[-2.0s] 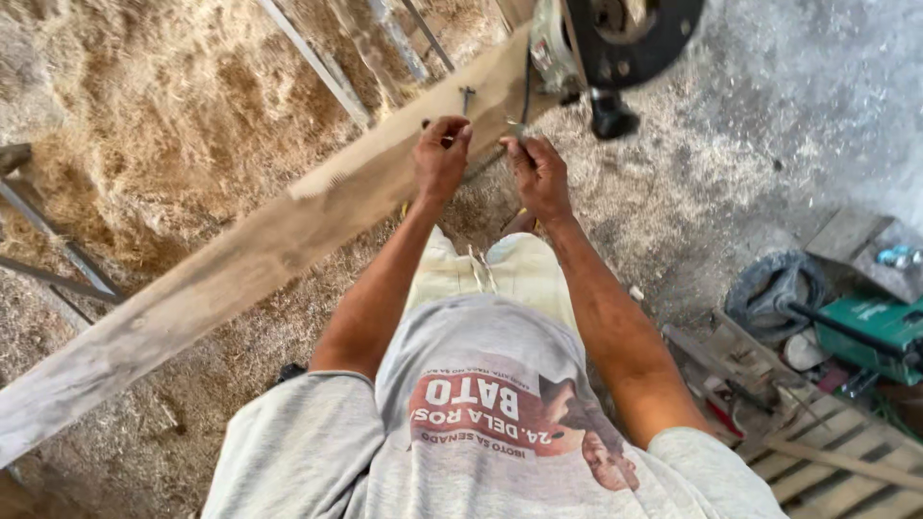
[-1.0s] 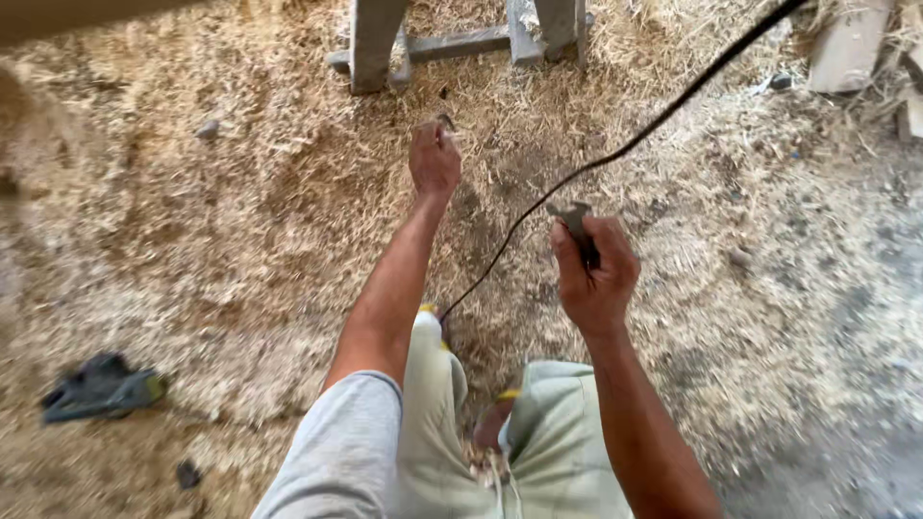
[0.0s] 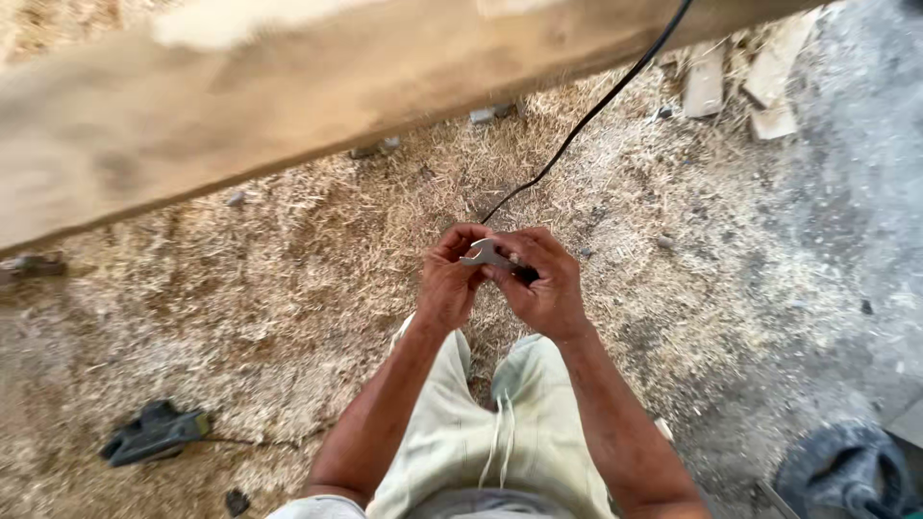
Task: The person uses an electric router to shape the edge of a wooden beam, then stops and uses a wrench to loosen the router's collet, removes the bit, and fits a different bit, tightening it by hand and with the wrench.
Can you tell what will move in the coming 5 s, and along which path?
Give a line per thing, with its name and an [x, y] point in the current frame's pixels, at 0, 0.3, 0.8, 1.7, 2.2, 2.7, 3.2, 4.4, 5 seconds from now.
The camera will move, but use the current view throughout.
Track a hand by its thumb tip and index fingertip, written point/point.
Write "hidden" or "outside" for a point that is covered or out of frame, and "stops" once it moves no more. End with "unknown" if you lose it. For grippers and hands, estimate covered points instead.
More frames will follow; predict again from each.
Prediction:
flat open-end wrench: [498, 259] [549, 256] outside hidden hidden hidden hidden hidden hidden
small dark collet sleeve: hidden hidden [686, 127] outside outside outside outside outside outside
left hand: [486, 242]/[485, 229] [493, 242]/[511, 247] [564, 35]/outside unknown
right hand: [491, 264]/[498, 233] [528, 264]/[539, 241] outside unknown

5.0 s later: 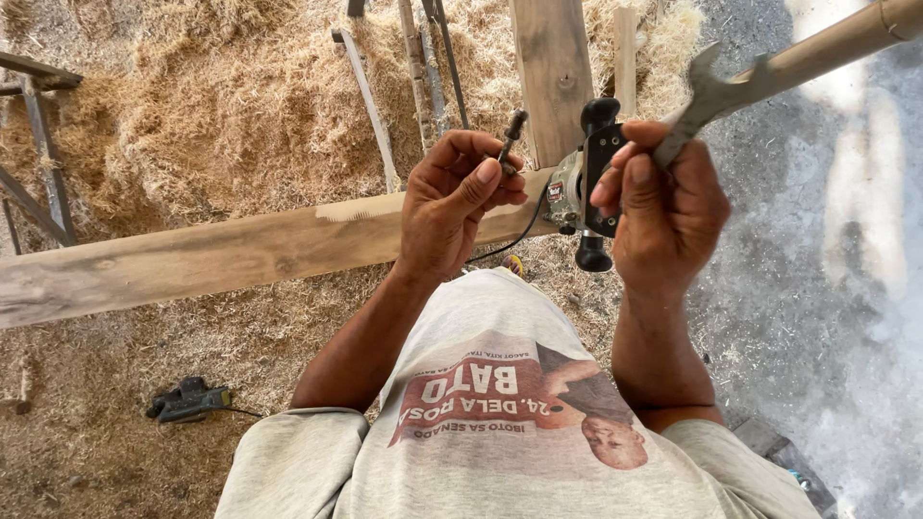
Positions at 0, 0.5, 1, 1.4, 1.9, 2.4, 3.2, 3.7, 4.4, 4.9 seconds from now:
flat open-end wrench: [689, 118] [552, 206] [604, 145] [547, 147] [561, 155] [573, 154] [654, 162] [637, 238] [549, 205] [559, 204]
metal router bit: [505, 153] [524, 166] [536, 174] [520, 169] [532, 179] [539, 178] [592, 187] [573, 228] [526, 199] [539, 191]
small dark collet sleeve: [516, 124] [524, 137] [508, 148] [498, 168] [505, 176] [514, 172] [493, 191] [508, 219] [489, 134] [492, 135]
left hand: [484, 166]/[493, 150] [491, 168]/[505, 158] [500, 156]/[513, 144] [463, 184]/[456, 163] [465, 189]/[471, 183] [481, 158]/[502, 166] [472, 189]/[496, 211] [497, 217]/[523, 226] [467, 139]/[490, 143] [471, 139]/[497, 147]
right hand: [629, 158]/[625, 136] [530, 178]/[537, 167] [562, 184]/[564, 147] [515, 175]/[526, 160] [525, 186]/[536, 169] [536, 184]/[550, 169] [607, 222]/[600, 184] [580, 250]/[598, 220] [533, 210]/[549, 190] [536, 207]/[561, 184]

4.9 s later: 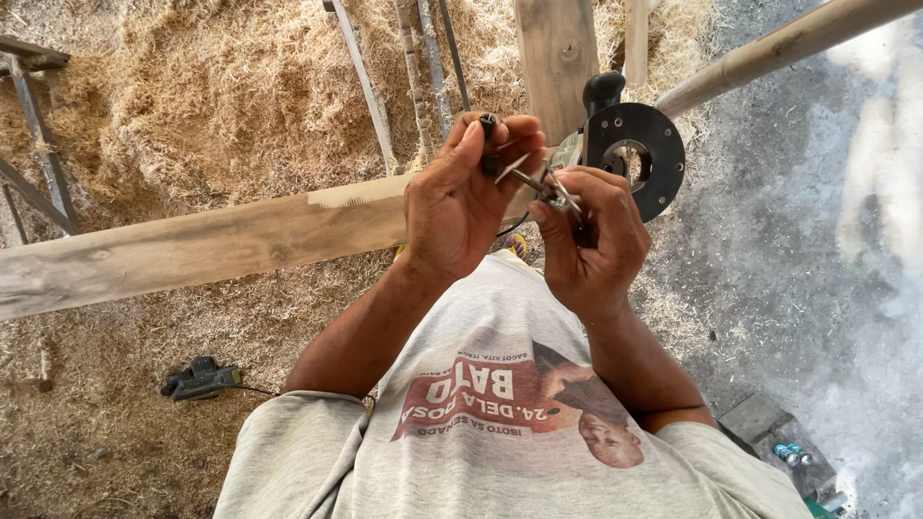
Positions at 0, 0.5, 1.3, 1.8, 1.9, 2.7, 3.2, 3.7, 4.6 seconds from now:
flat open-end wrench: [560, 199] [539, 178] [604, 145] [610, 196] [600, 211] [631, 191] [623, 166] [611, 166] [609, 139]
metal router bit: [538, 186] [523, 185] [546, 171] [560, 180] [563, 184] [579, 180] [561, 175] [558, 182] [525, 120]
small dark collet sleeve: [487, 124] [495, 133] [521, 132] [529, 174] [534, 178] [543, 176] [518, 169] [518, 176] [498, 130]
dark collet nut: [490, 164] [502, 167] [543, 168] [567, 182] [567, 186] [560, 179] [543, 177] [544, 183] [514, 125]
left hand: [465, 128]/[492, 137] [478, 140]/[498, 143] [518, 150]/[527, 132] [526, 182]/[539, 152] [530, 186]/[541, 158] [543, 181]/[549, 156] [518, 183]/[521, 155] [522, 192]/[517, 162] [479, 138]/[490, 114]
right hand: [534, 203]/[561, 178] [521, 195]/[539, 175] [557, 185]/[564, 159] [570, 191]/[590, 171] [572, 190]/[589, 175] [568, 195]/[591, 156] [557, 202]/[578, 152] [555, 197]/[561, 159] [593, 180]/[583, 137]

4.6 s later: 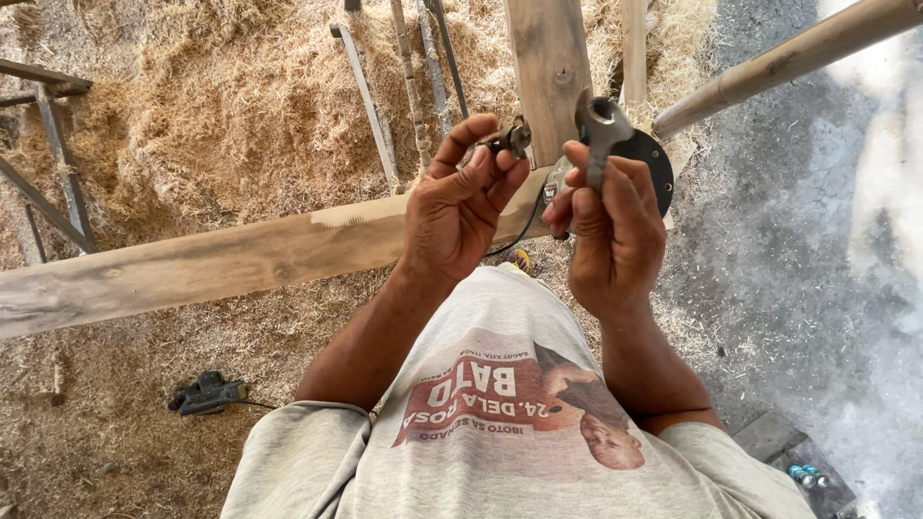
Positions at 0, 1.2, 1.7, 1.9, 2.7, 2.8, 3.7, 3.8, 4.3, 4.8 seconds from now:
flat open-end wrench: [598, 150] [595, 178] [561, 160] [751, 319] [696, 205] [684, 167] [642, 147] [643, 145] [651, 156] [658, 206]
metal router bit: [519, 134] [532, 163] [531, 158] [521, 159] [519, 161] [538, 167] [556, 171] [556, 171] [560, 175] [565, 175]
small dark collet sleeve: [493, 144] [503, 159] [501, 156] hidden hidden hidden hidden hidden [545, 193] [508, 168]
dark collet nut: [509, 140] [515, 164] [520, 157] [516, 155] [511, 162] [532, 165] [556, 181] stops
left hand: [475, 152]/[486, 130] [483, 153]/[500, 145] [478, 148]/[492, 140] [474, 148]/[489, 139] [474, 151]/[485, 137] [494, 168]/[496, 144] [547, 185]/[537, 158] [548, 186]/[539, 158] [554, 202]/[544, 168] [509, 176]/[505, 146]
right hand: [585, 190]/[574, 149] [595, 222]/[590, 210] [564, 242]/[559, 225] [599, 244]/[594, 231] [632, 214]/[619, 186] [616, 207]/[612, 181] [574, 182]/[549, 154] [571, 184]/[545, 157] [564, 187]/[540, 156] [557, 187]/[562, 148]

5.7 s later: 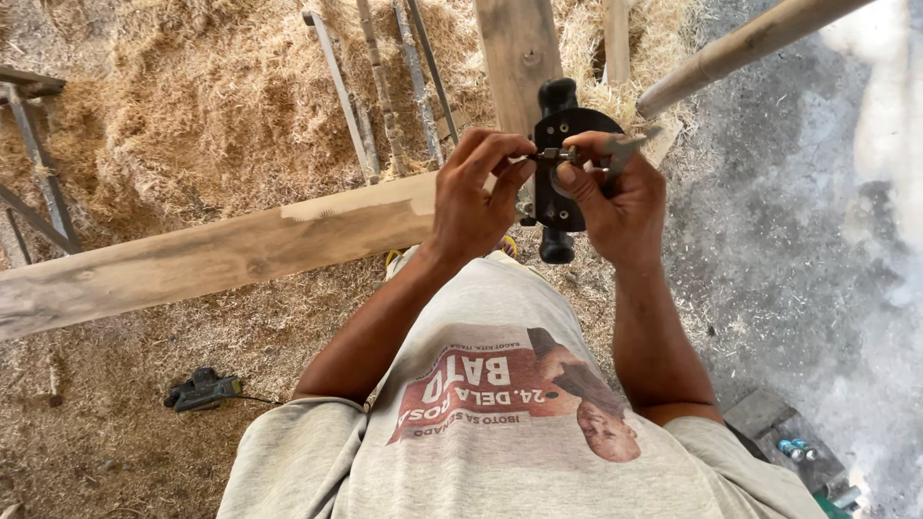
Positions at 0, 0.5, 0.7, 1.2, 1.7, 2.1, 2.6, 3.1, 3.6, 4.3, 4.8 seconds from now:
flat open-end wrench: [620, 153] [588, 133] [597, 130] [663, 256] [617, 377] [594, 385] [559, 328] [551, 302] [535, 296] [570, 263] hidden
metal router bit: [568, 154] [560, 151] [563, 150] [622, 255] [593, 367] [569, 382] [540, 329] [532, 300] [515, 299] hidden hidden
dark collet nut: [551, 154] hidden hidden hidden hidden hidden [449, 310] [468, 302] [500, 290] hidden hidden
left hand: [529, 161]/[531, 145] [521, 155]/[520, 144] [502, 155]/[500, 145] [507, 231]/[507, 226] [486, 318]/[486, 314] [462, 321]/[462, 317] [449, 310]/[446, 305] [459, 293]/[458, 291] [489, 273]/[506, 284] [520, 195]/[517, 184] [516, 200]/[512, 194]
right hand: [565, 167]/[574, 146] [558, 158]/[566, 150] [566, 158]/[570, 149] [626, 264]/[631, 256] [594, 376]/[597, 366] [574, 388]/[579, 384] [543, 336]/[544, 325] [535, 307]/[536, 299] [510, 303]/[517, 298] [553, 267]/[551, 271] [536, 210]/[539, 225]

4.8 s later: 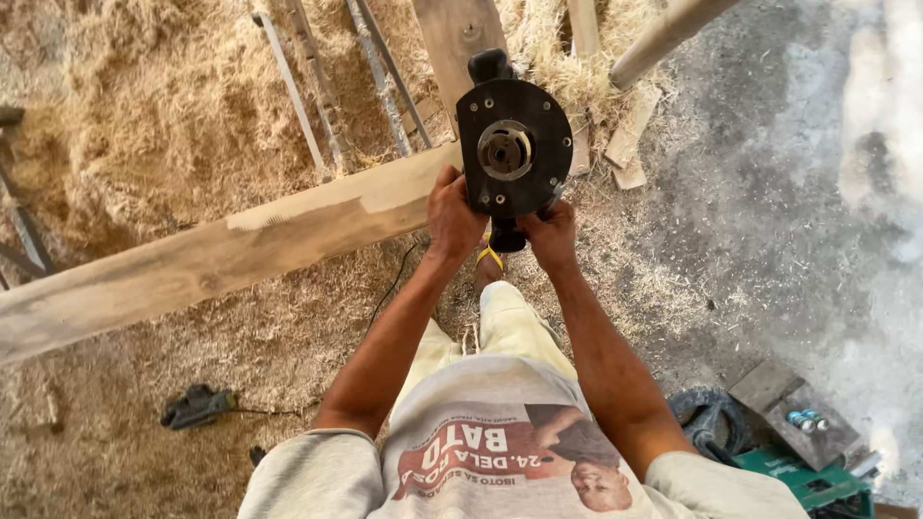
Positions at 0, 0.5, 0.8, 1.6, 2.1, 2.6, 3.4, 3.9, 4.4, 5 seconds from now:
flat open-end wrench: hidden hidden hidden [365, 419] [197, 511] outside [17, 499] outside outside outside
small dark collet sleeve: hidden hidden [435, 188] [267, 459] outside outside outside outside outside outside
dark collet nut: hidden hidden [392, 242] hidden hidden outside hidden hidden hidden hidden
left hand: [492, 192]/[486, 186] [446, 174]/[445, 174] [428, 200]/[413, 194] [262, 480]/[257, 451] outside outside outside outside outside outside
right hand: [517, 202]/[522, 218] [545, 189]/[543, 193] [546, 190]/[537, 172] [309, 470]/[279, 437] outside outside outside outside outside outside

